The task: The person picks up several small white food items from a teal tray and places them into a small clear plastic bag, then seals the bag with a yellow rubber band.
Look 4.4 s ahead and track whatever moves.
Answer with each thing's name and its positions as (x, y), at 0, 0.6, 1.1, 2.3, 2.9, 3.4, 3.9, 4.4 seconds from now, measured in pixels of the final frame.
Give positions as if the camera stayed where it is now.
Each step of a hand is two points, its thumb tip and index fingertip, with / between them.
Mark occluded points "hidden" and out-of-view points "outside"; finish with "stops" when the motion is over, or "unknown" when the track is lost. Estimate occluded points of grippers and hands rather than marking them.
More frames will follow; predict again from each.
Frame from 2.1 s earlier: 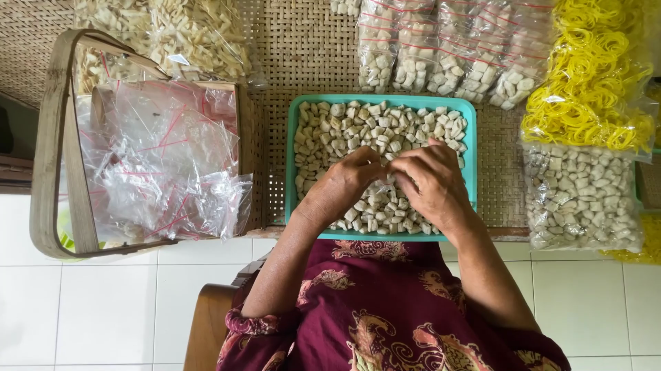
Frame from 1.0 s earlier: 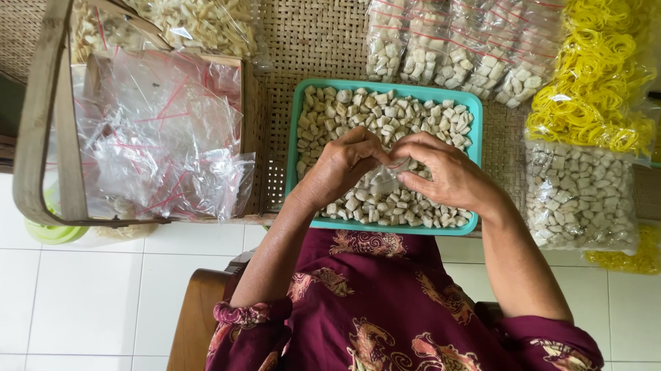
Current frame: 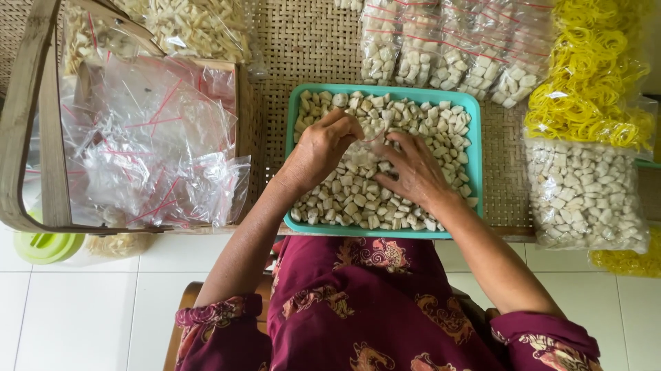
small clear zip bag with red strip: (364, 151) (369, 154) (374, 154) (371, 148) (378, 149) (382, 149) (381, 154) (381, 158)
handful of white food pieces: hidden (420, 144) (396, 121) (381, 150) (388, 154) (392, 155) (391, 158) (385, 161)
left hand: (356, 134)/(358, 137) (361, 143)/(364, 146) (368, 150)/(370, 154) (382, 179)/(381, 132) (381, 172)/(385, 156) (384, 169)/(392, 150) (388, 176)/(392, 156) (395, 181)/(400, 158)
right hand: (376, 171)/(377, 146) (415, 128)/(411, 124) (438, 82)/(397, 91) (390, 147)/(390, 141) (407, 142)/(397, 144) (411, 143)/(400, 144) (409, 143)/(396, 148) (409, 149)/(391, 152)

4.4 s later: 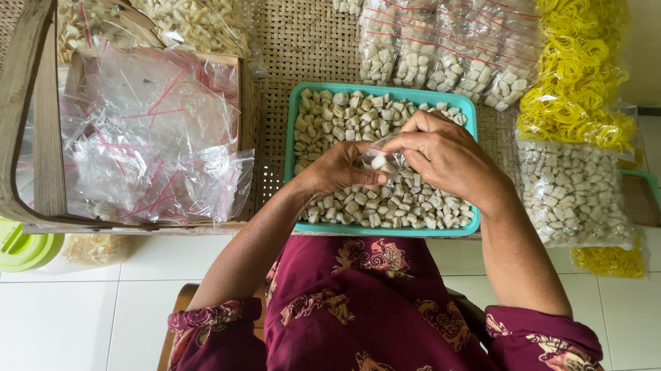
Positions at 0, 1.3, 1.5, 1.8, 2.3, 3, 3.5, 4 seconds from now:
handful of white food pieces: hidden hidden hidden hidden hidden (432, 125) (399, 118) (374, 134)
left hand: (390, 182)/(393, 160) (373, 158)/(384, 139) (368, 161)/(369, 154) (364, 154)/(363, 153) (356, 158)/(360, 153) (361, 155)/(363, 154) (357, 151)/(360, 154) (356, 150)/(360, 152)
right hand: (404, 150)/(387, 152) (397, 151)/(389, 151) (394, 151)/(383, 147) (407, 170)/(399, 134) (395, 167)/(395, 158) (457, 95)/(439, 99) (435, 74)/(396, 92) (409, 104)/(378, 119)

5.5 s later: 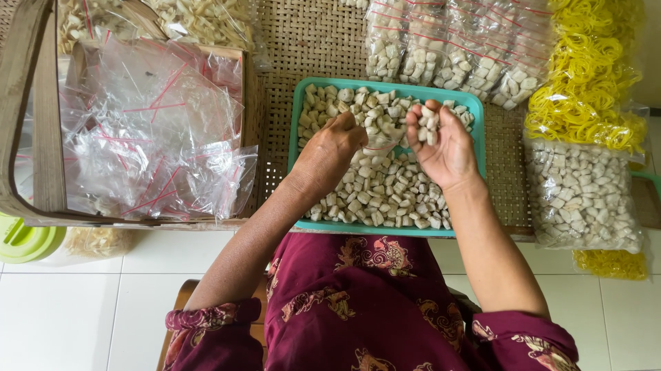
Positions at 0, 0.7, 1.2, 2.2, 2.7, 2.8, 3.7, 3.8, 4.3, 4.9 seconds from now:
handful of white food pieces: (428, 125) (373, 139) hidden hidden hidden hidden hidden hidden hidden hidden
right hand: (444, 108)/(428, 104) (403, 112)/(369, 117) (389, 148)/(382, 138) (412, 169)/(407, 163) (387, 138)/(373, 129) (385, 139)/(368, 127) (409, 172)/(404, 163) (412, 171)/(407, 162) (385, 138)/(366, 122) (381, 137)/(362, 123)

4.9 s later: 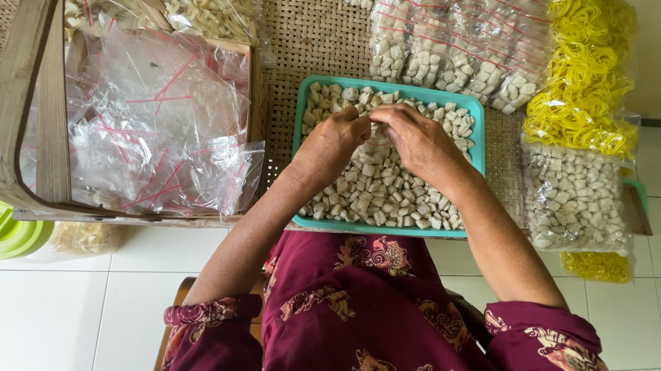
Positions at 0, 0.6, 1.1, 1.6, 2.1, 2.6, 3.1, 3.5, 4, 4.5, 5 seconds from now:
small clear zip bag with red strip: (376, 145) (378, 147) (378, 150) (377, 151) (374, 155) (384, 152) (391, 155) stops
left hand: (361, 141)/(361, 139) (362, 141)/(361, 140) (362, 140)/(361, 140) (363, 140)/(362, 142) (366, 145)/(365, 145) (403, 176)/(399, 133) (406, 173)/(404, 144) (400, 183)/(397, 125) (391, 182)/(391, 167) (398, 186)/(397, 155) (395, 189)/(390, 163)
right hand: (387, 131)/(369, 116) (406, 174)/(401, 152) (418, 153)/(411, 150) (396, 147)/(383, 135) (394, 161)/(385, 152) (400, 153)/(398, 149) (408, 151)/(406, 143) (408, 152)/(410, 145) (410, 151)/(410, 146) stops

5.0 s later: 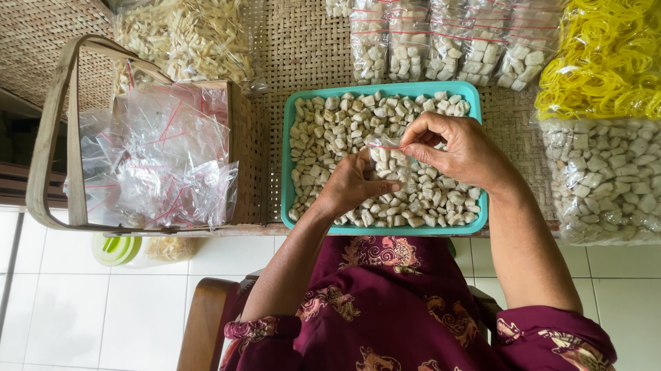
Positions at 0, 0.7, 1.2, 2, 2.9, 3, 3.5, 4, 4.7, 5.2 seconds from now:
small clear zip bag with red strip: (389, 162) (388, 170) (385, 170) (382, 154) outside outside outside outside stops
left hand: (403, 191)/(398, 165) (392, 163)/(400, 149) (385, 146)/(389, 142) (372, 137)/(387, 139) (402, 142)/(382, 103) (402, 141)/(382, 101) (400, 138)/(379, 97) (399, 137)/(377, 96) (327, 104)/(358, 73) (200, 106)/(174, 83)
right hand: (405, 150)/(403, 143) (404, 151)/(397, 133) (394, 150)/(394, 141) (399, 154)/(399, 143) outside outside outside unknown

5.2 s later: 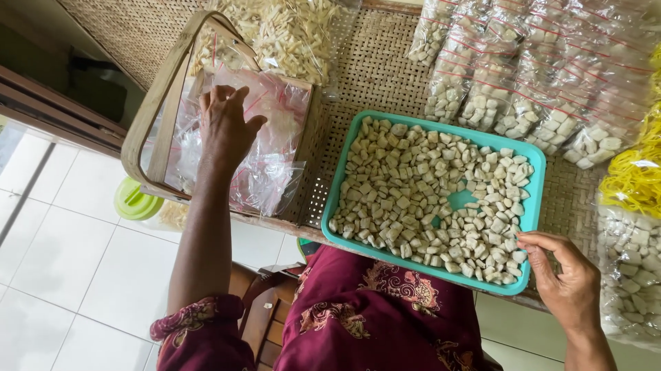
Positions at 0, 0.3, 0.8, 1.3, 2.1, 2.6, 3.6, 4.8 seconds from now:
small clear zip bag with red strip: hidden (248, 108) (240, 112) (263, 125) (455, 219) (455, 235) (445, 233) (440, 239)
left hand: (264, 120)/(246, 92) (268, 125)/(255, 89) (245, 134)/(235, 97) (288, 122)/(287, 118) (459, 226)/(454, 222) (469, 247)/(452, 233) (463, 246)/(440, 235) (453, 242)/(440, 234)
right hand: (530, 249)/(524, 238) (524, 250)/(517, 239) (519, 248)/(510, 238) (513, 239)/(507, 225) (460, 231)/(469, 194) (465, 224)/(461, 212) (463, 227)/(456, 217) (465, 228)/(461, 222)

